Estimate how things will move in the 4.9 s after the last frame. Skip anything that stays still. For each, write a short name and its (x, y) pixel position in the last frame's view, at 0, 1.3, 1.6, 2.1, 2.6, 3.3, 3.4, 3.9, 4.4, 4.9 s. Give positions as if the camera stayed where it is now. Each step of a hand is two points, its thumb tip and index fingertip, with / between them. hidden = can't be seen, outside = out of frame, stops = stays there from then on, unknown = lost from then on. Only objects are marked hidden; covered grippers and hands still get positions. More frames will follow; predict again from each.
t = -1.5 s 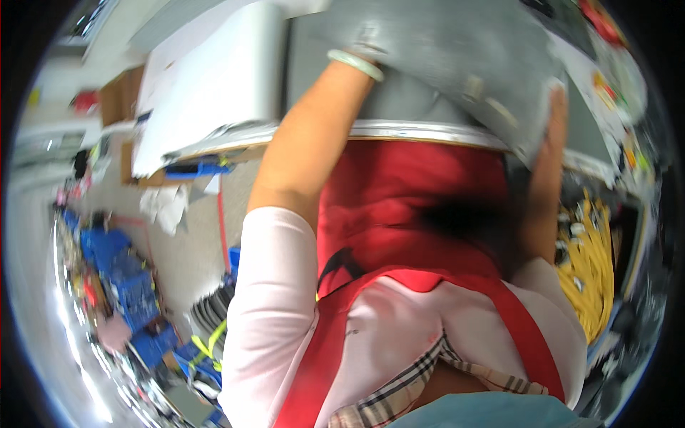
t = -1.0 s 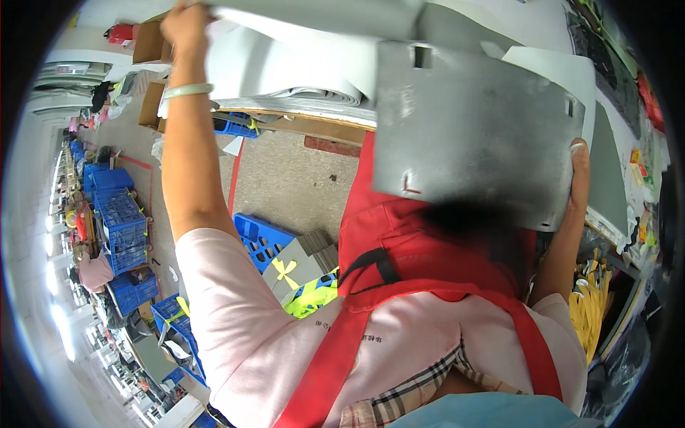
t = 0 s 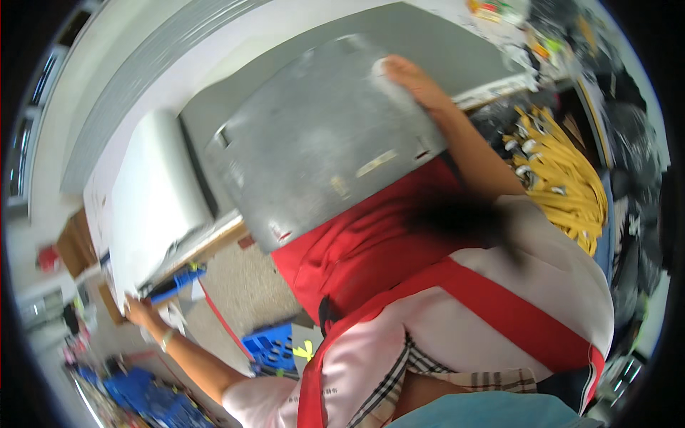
gray metal template plate: (321, 139) (580, 112) (560, 103) (519, 38) (430, 24) (405, 33) (379, 42) (391, 41) (375, 50) (300, 114)
white round tailor's chalk: (380, 67) (602, 129) (585, 120) (584, 101) (522, 36) (503, 14) (475, 14) (490, 16) (474, 11) hidden
gray sheet with white backing: (428, 48) (365, 68) (359, 74) (340, 42) (153, 194) (166, 175) (151, 199) (167, 182) (157, 187) (157, 187)
left hand: (120, 304)/(113, 308) (434, 87)/(430, 74) (438, 97)/(431, 85) (278, 23)/(283, 5) (134, 259)/(140, 265) (140, 261)/(141, 268) (137, 274)/(132, 288) (138, 264)/(120, 265) (145, 275)/(138, 282) (253, 174)/(246, 161)
right hand: (380, 68)/(368, 65) (601, 132)/(591, 116) (586, 126)/(575, 113) (572, 92)/(558, 79) (540, 46)/(523, 41) (501, 23)/(478, 22) (489, 21)/(467, 22) (490, 22)/(470, 23) (463, 10)/(442, 13) (354, 27)/(353, 29)

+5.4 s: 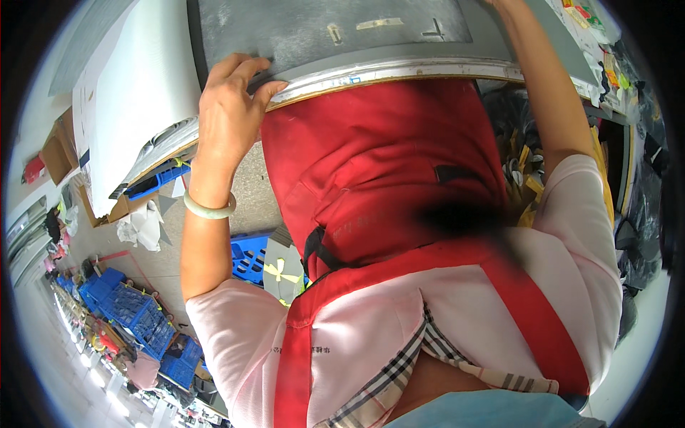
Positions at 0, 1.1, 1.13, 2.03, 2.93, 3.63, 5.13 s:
gray metal template plate: (337, 27) (346, 34) (341, 35) (342, 39) (331, 23) (341, 42) (334, 20)
left hand: (281, 85)/(262, 66) (325, 72)/(319, 54) (328, 72)/(323, 54) (302, 77)/(293, 65) (297, 80)/(291, 67) (375, 7)/(367, 10) (368, 1)/outside
right hand: outside outside outside outside outside outside outside/(448, 0)

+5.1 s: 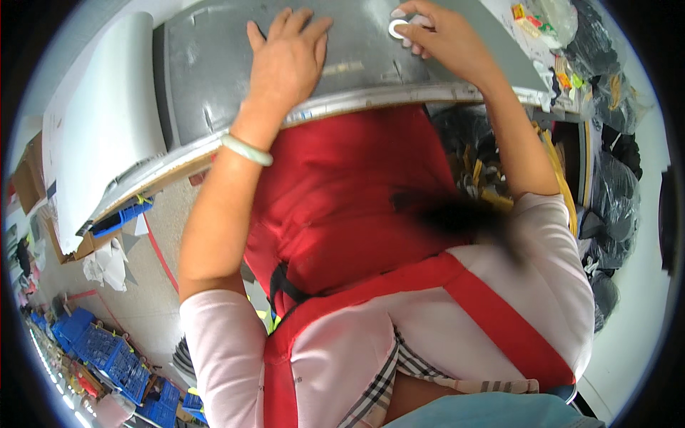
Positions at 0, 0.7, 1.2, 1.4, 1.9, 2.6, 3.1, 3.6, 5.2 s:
gray metal template plate: (305, 59) (305, 59) (305, 59) (305, 59) (305, 59) (305, 59) (305, 59) (305, 59) (314, 45)
white round tailor's chalk: (397, 29) outside outside outside (206, 10) (214, 59) (224, 125) (225, 106) hidden
gray sheet with white backing: (503, 53) (503, 53) (503, 53) (503, 53) (503, 53) (503, 53) (503, 53) (503, 53) (335, 78)
left hand: (323, 35)/(324, 17) (327, 44)/(329, 25) (328, 43)/(327, 24) (332, 43)/(331, 25) (337, 43)/(332, 30) (334, 47)/(327, 33) (329, 41)/(313, 25) (345, 39)/(336, 28) (294, 100)/(287, 83)
right hand: (398, 26)/(401, 30) outside outside outside (204, 8)/(216, 0) (211, 48)/(217, 49) (225, 88)/(231, 75) (228, 117)/(234, 103) outside

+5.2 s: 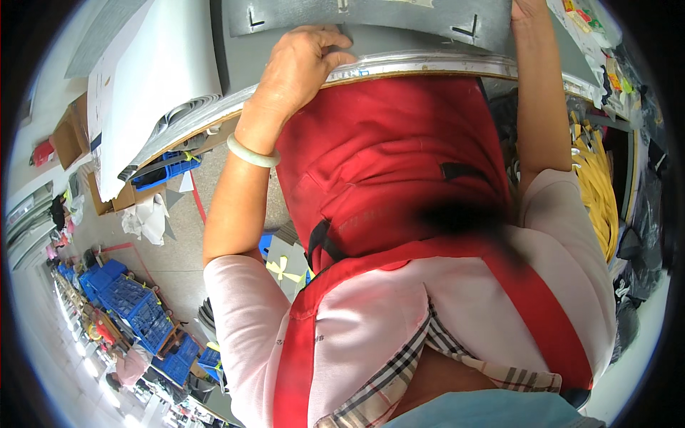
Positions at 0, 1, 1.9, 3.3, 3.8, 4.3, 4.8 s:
gray metal template plate: (369, 13) outside outside (349, 30) (345, 27) (373, 30) (349, 26)
gray sheet with white backing: (391, 41) (257, 60) (152, 98) (158, 73) stops
left hand: (350, 57)/(343, 43) outside (101, 186)/(105, 205) (284, 82)/(278, 70) (281, 79)/(275, 70) (373, 31)/(373, 23) (385, 14)/(384, 2)

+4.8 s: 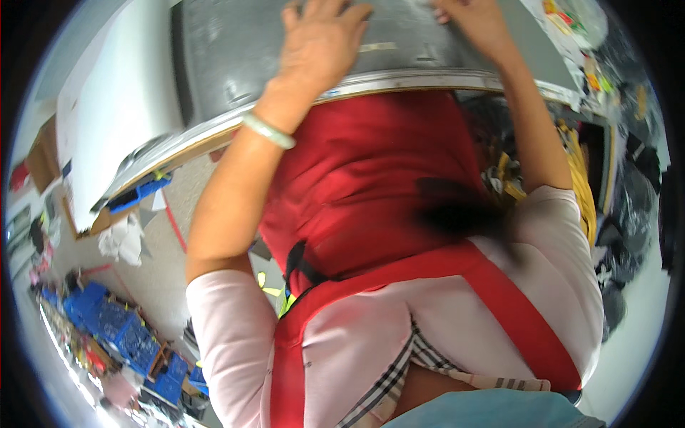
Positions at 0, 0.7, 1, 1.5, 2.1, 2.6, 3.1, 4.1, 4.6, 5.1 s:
white round tailor's chalk: hidden (441, 49) (446, 52) outside outside outside outside (251, 75) (252, 78) outside
left hand: (365, 26)/(364, 12) (368, 22)/(370, 7) (369, 18)/(370, 4) (368, 30)/(374, 11) (373, 27)/(381, 8) (373, 29)/(378, 10) (380, 28)/(378, 10) (391, 31)/(386, 6) (388, 30)/(379, 6) (388, 21)/(385, 8)
right hand: outside/(430, 0) (438, 51)/(440, 51) (443, 46)/(446, 47) outside outside outside outside (246, 71)/(255, 71) (253, 75)/(256, 64) outside

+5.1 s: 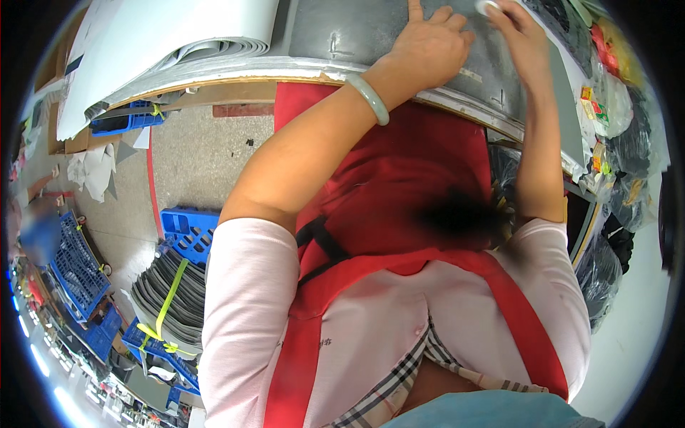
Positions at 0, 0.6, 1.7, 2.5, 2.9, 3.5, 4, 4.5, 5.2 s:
gray metal template plate: (407, 34) (407, 34) (431, 39) (458, 40) (474, 29) (473, 18) (416, 7) (416, 34) (405, 44)
white round tailor's chalk: (487, 7) (495, 20) hidden hidden hidden (567, 80) (537, 33) hidden hidden
gray sheet with white backing: (567, 107) (567, 107) (451, 81) (342, 44) (354, 42) outside (143, 28) outside outside
left hand: (463, 50)/(462, 38) (459, 50)/(464, 35) (409, 67)/(403, 60) (468, 88)/(479, 73) (524, 54)/(528, 32) unknown
right hand: (491, 8)/(487, 5) (506, 28)/(497, 22) (561, 41)/(539, 16) (563, 53)/(550, 34) (569, 72)/(557, 57) (567, 82)/(550, 63) (543, 44)/(527, 32) (510, 26)/(509, 31) (504, 27)/(504, 35)

